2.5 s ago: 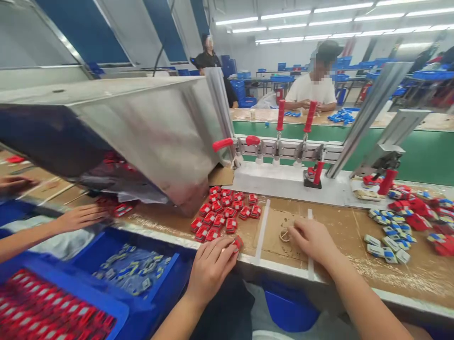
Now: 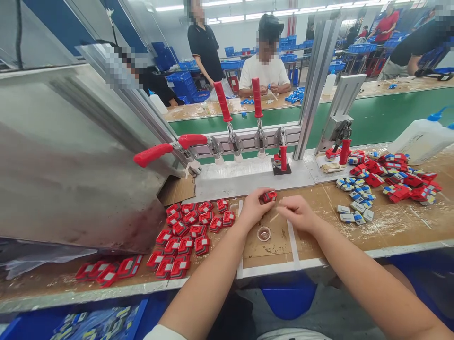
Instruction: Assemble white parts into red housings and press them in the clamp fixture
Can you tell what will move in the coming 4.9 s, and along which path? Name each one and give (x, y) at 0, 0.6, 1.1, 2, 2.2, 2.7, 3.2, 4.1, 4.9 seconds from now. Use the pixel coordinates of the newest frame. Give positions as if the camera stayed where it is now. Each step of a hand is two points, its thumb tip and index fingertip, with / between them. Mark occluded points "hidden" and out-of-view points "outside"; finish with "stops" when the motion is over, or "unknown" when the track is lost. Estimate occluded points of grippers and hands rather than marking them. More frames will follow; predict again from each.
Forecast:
red plastic housing: (269, 196) (268, 185) (269, 192) (331, 215) (341, 216) (361, 216) (350, 178) (345, 158) (324, 151)
small white and blue part: (347, 217) (346, 210) (315, 206) (341, 218) (352, 221) (358, 199) (364, 179) hidden hidden
thin wooden glue stick: (275, 217) (266, 231) stops
red-handled toggle clamp lever: (345, 151) (345, 151) (345, 151) (345, 151) (345, 151) (345, 151) (345, 151) (396, 106) (372, 109)
left hand: (274, 203)/(275, 191) (273, 189)/(268, 175) (275, 201)/(269, 179) (336, 229)/(338, 211) (350, 232)/(344, 212) (361, 229)/(372, 211) (363, 188)/(352, 178) (352, 166)/(347, 158) (330, 157)/(326, 149)
right hand: (278, 208)/(292, 216) (343, 211)/(346, 206) (319, 210)/(317, 205) (339, 225)/(331, 213) (356, 227)/(342, 216) (360, 215)/(359, 204) (363, 176)/(354, 176) (419, 99)/(410, 88) (392, 99)/(370, 103)

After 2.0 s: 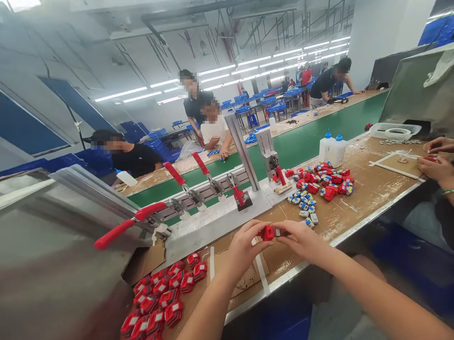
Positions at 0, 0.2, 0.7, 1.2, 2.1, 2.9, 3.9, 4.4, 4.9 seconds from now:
red plastic housing: (267, 232) (274, 230) (291, 224) (277, 198) (284, 180) (272, 178) (276, 177) stops
small white and blue part: (277, 232) (285, 231) (286, 212) (287, 195) hidden hidden hidden hidden hidden
red-handled toggle clamp lever: (280, 176) (280, 176) (280, 176) (280, 176) (281, 146) (275, 149) (282, 169) (282, 169) (281, 175)
left hand: (273, 242)/(273, 227) (281, 241)/(279, 227) (294, 235)/(296, 218) (285, 203)/(282, 196) (290, 184)/(287, 178) (277, 181)/(273, 176) (282, 179)/(278, 174) (282, 180)/(278, 174) (271, 187)/(268, 179)
right hand: (278, 238)/(272, 230) (286, 236)/(281, 230) (288, 224)/(291, 214) (282, 194)/(285, 194) (283, 143)/(281, 137) (276, 144)/(273, 145) (282, 176)/(282, 173) (282, 174)/(281, 173) (281, 182)/(287, 183)

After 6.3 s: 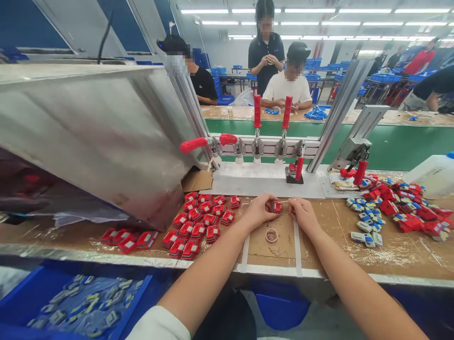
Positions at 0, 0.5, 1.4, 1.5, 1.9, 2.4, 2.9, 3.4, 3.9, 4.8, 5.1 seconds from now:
red plastic housing: (274, 206) (273, 206) (274, 205) (275, 205) (275, 206) (275, 205) (275, 205) (276, 205) (275, 204) (270, 188) (288, 208)
thin wooden glue stick: (284, 203) (284, 204) (284, 210) (283, 209) (284, 208) (281, 215) (275, 231) (284, 202) (284, 204) (273, 232) (273, 232)
left hand: (278, 215)/(278, 203) (277, 213)/(277, 202) (276, 211)/(278, 203) (276, 211)/(279, 203) (277, 211)/(279, 202) (277, 214)/(278, 200) (278, 215)/(278, 201) (278, 215)/(279, 202) (277, 214)/(279, 202) (272, 195)/(267, 179) (289, 220)/(285, 197)
right hand: (290, 200)/(293, 212) (289, 204)/(297, 215) (288, 208)/(297, 217) (287, 208)/(296, 217) (288, 206)/(296, 215) (287, 213)/(299, 221) (280, 230)/(292, 234) (287, 202)/(293, 214) (288, 205)/(297, 215) (353, 234)/(351, 228) (350, 237)/(343, 227)

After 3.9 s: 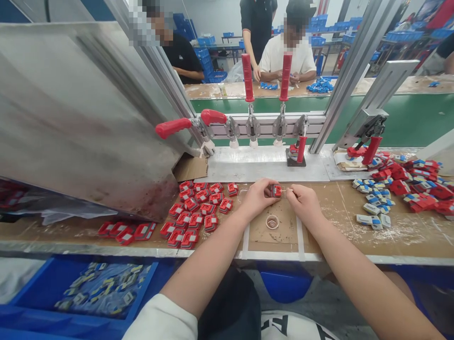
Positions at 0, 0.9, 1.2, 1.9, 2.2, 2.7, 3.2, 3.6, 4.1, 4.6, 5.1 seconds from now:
red plastic housing: (275, 190) (268, 173) (288, 194) (321, 214) (329, 226) (314, 188) (297, 175) (285, 165) (310, 161) (294, 148) (295, 148)
small white and blue part: (364, 219) (367, 220) (366, 220) (373, 229) (352, 237) (329, 191) hidden hidden hidden hidden hidden
thin wooden glue stick: (284, 189) (273, 217) stops
red-handled toggle clamp lever: (301, 149) (301, 149) (301, 149) (301, 149) (301, 149) (301, 149) (301, 149) (302, 148) (315, 123) (313, 128) (311, 134)
left hand: (277, 200)/(279, 187) (271, 181)/(265, 163) (289, 208)/(285, 183) (329, 230)/(321, 201) (338, 240)/(330, 213) (327, 197)/(314, 185) (303, 184)/(302, 172) (290, 176)/(291, 165) (313, 171)/(312, 162) (297, 151)/(296, 146) (298, 151)/(297, 145)
right hand: (289, 190)/(298, 200) (358, 217)/(356, 211) (356, 222)/(348, 211) (354, 230)/(341, 222) (345, 233)/(332, 217) (310, 193)/(314, 173) (298, 172)/(299, 170) (311, 142)/(314, 151) (321, 127)/(317, 125) (317, 138)/(312, 137) (308, 151)/(302, 152)

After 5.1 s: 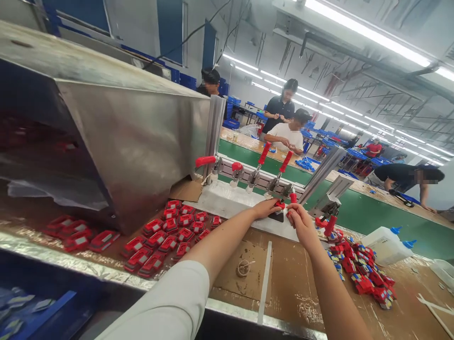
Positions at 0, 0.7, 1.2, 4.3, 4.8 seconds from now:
red-handled toggle clamp lever: (294, 199) (291, 202) (283, 204) stops
pile of assembled red and white parts: (364, 267) (364, 267) (364, 267) (348, 219) (351, 219)
left hand: (281, 208)/(281, 203) (281, 209)/(282, 202) (277, 208)/(281, 201) (270, 201)/(268, 202) unknown
right hand: (290, 211)/(286, 210) (287, 216)/(284, 216) (277, 218)/(275, 214) (333, 240)/(334, 230) (327, 210)/(325, 206)

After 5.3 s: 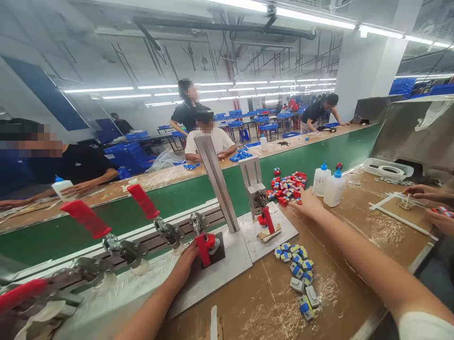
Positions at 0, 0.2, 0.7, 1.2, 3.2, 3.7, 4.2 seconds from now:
red-handled toggle clamp lever: (269, 220) (269, 220) (269, 220) (246, 164) (268, 220) stops
red-handled toggle clamp lever: (203, 250) (203, 250) (203, 250) (201, 245) (178, 226) stops
pile of assembled red and white parts: (288, 187) (288, 185) (300, 175) stops
left hand: (199, 247)/(208, 243) (200, 246)/(209, 238) (199, 245)/(208, 235) (207, 249)/(210, 234) unknown
right hand: (285, 201)/(294, 186) (280, 201)/(290, 186) (274, 197)/(274, 204) (252, 180)/(253, 177) (282, 219)/(277, 211) (298, 202)/(297, 208) (289, 234)/(293, 226)

